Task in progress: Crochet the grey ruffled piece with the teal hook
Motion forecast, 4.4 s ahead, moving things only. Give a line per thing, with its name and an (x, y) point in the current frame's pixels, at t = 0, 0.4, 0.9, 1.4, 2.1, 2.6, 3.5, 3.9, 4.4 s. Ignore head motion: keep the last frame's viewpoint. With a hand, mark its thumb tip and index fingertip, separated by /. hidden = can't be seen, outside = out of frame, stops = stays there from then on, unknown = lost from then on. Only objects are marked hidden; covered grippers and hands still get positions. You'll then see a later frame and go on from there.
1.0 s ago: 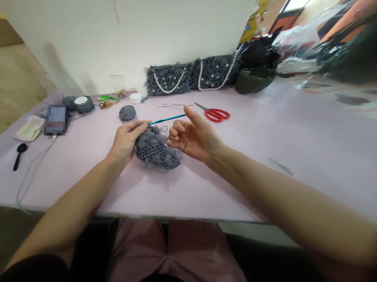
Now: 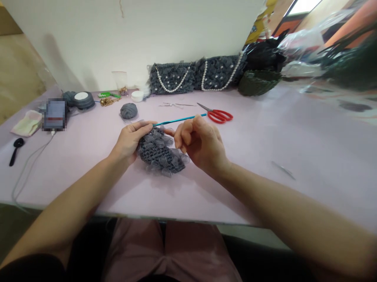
grey ruffled crochet piece: (160, 153) (165, 158) (166, 161) (167, 165) (170, 166) (164, 159) (160, 157) (159, 153) (162, 152)
teal crochet hook: (180, 120) (185, 127) (178, 133) (172, 138) (173, 140) (171, 134) (194, 137) stops
left hand: (157, 125)/(156, 124) (163, 128)/(162, 128) (166, 129)/(163, 129) (164, 132)/(170, 134) (165, 135)/(169, 138) (158, 128)/(164, 130) (159, 124)/(163, 125) (155, 123)/(161, 111) (145, 115)/(148, 108)
right hand: (201, 106)/(191, 145) (194, 117)/(186, 148) (190, 126)/(172, 138) (197, 105)/(181, 126) (191, 106)/(179, 134) (195, 103)/(182, 130) (166, 125)/(171, 145) (173, 122)/(177, 142) (176, 120)/(179, 142)

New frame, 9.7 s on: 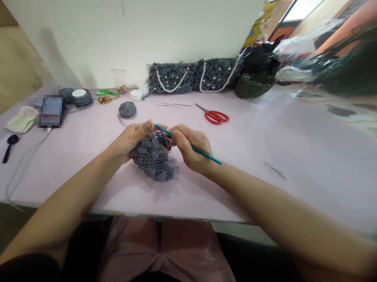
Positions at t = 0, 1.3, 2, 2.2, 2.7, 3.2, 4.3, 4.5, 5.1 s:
grey ruffled crochet piece: (154, 157) (154, 160) (162, 158) (158, 162) (158, 160) (159, 158) (159, 166) (159, 162) (158, 158)
teal crochet hook: (187, 143) (189, 148) (183, 146) (182, 152) (194, 149) (190, 151) (180, 159) (177, 157) (169, 149)
left hand: (157, 118)/(168, 132) (164, 126)/(166, 124) (172, 138)/(159, 113) (171, 149)/(169, 123) (154, 148)/(162, 119) (153, 144)/(160, 119) (158, 152)/(164, 112) (156, 147)/(157, 112) (161, 141)/(155, 118)
right hand: (172, 130)/(170, 145) (170, 133)/(167, 149) (174, 137)/(168, 144) (172, 146)/(167, 151) (171, 144)/(165, 155) (170, 142)/(162, 150) (159, 149)/(165, 160) (158, 146)/(163, 155) (160, 141)/(163, 153)

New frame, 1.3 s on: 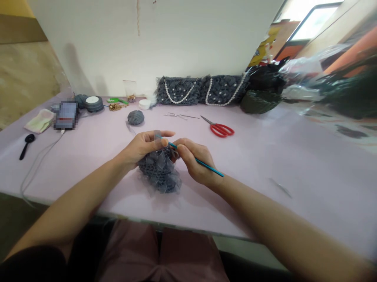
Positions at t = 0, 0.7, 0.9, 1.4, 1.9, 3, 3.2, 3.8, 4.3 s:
grey ruffled crochet piece: (160, 168) (168, 167) (164, 171) (164, 168) (165, 166) (165, 174) (164, 170) (164, 166) (155, 173)
teal crochet hook: (194, 159) (188, 157) (188, 162) (199, 161) (195, 162) (185, 169) (182, 167) (175, 159) (189, 161)
left hand: (172, 138)/(174, 135) (179, 149)/(166, 124) (177, 159)/(176, 133) (160, 156)/(169, 130) (159, 153)/(168, 129) (164, 160)/(171, 124) (162, 156)/(165, 123) (167, 150)/(162, 128) (167, 155)/(169, 134)
right hand: (178, 144)/(173, 159) (180, 148)/(174, 153) (178, 156)/(173, 161) (178, 154)/(171, 164) (177, 152)/(168, 159) (165, 158)/(170, 169) (165, 155)/(169, 164) (167, 150)/(169, 162) (173, 154)/(172, 160)

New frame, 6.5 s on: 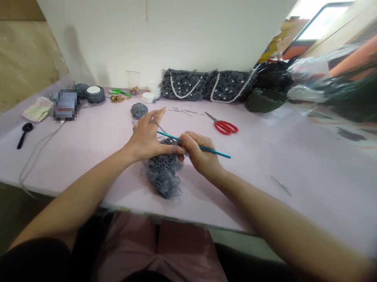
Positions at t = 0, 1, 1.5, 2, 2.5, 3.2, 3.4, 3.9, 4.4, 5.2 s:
grey ruffled crochet piece: (164, 170) (168, 169) (171, 172) (154, 168) (139, 165) (151, 173) (164, 174) (172, 171) (175, 162) (172, 150)
teal crochet hook: (194, 145) (199, 147) (189, 151) (196, 153) (195, 157) (196, 152) (194, 149) (199, 143) (209, 143) (213, 148)
left hand: (183, 152)/(167, 110) (187, 149)/(174, 121) (185, 149)/(183, 136) (172, 149)/(178, 133) (158, 153)/(167, 144) (168, 160)/(170, 155) (185, 161)/(178, 158) (182, 153)/(182, 153) (171, 130)/(179, 116) (176, 148)/(181, 121)
right hand: (178, 133)/(184, 153) (185, 134)/(183, 153) (179, 142)/(179, 150) (183, 147)/(183, 154) (180, 153)/(181, 159) (180, 143)/(179, 157) (178, 140)/(180, 154) (180, 131)/(189, 150) (196, 132)/(196, 149) (196, 137)/(196, 151)

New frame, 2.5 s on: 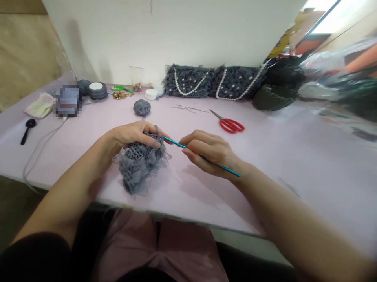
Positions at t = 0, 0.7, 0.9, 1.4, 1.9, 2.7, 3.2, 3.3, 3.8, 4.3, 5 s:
grey ruffled crochet piece: (141, 163) (154, 171) (167, 173) (175, 170) (179, 161) (176, 148) (173, 144) (171, 146) (166, 144) (168, 137) (173, 131)
teal crochet hook: (200, 156) (200, 150) (198, 148) (205, 141) (216, 141) (219, 146) (213, 145) (213, 145) (220, 143) (220, 146) (202, 155)
left hand: (161, 151)/(171, 142) (171, 158)/(173, 153) (189, 160)/(182, 156) (186, 151)/(186, 151) (175, 127)/(183, 112) (180, 146)/(185, 118) (181, 152)/(187, 119) (183, 143)/(184, 117) (173, 142)/(179, 111) (168, 139)/(176, 108) (169, 136)/(176, 105)
right hand: (184, 151)/(184, 157) (185, 141)/(183, 155) (182, 137)/(184, 152) (184, 128)/(193, 148) (202, 129)/(201, 147) (202, 134)/(201, 149) (191, 133)/(189, 149) (191, 134)/(188, 148) (196, 130)/(185, 142) (199, 134)/(182, 138) (186, 141)/(185, 148)

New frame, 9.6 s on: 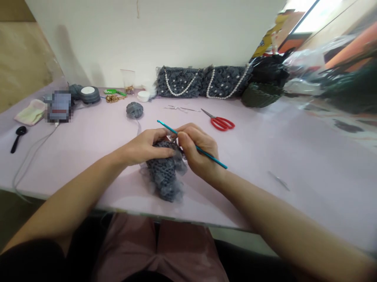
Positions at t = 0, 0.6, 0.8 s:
grey ruffled crochet piece: (164, 170) (166, 161) (165, 163)
left hand: (175, 153)/(177, 145) (152, 115)/(157, 111) (162, 116)/(156, 100)
right hand: (176, 134)/(176, 148) (186, 129)/(188, 146) (186, 134)/(187, 148)

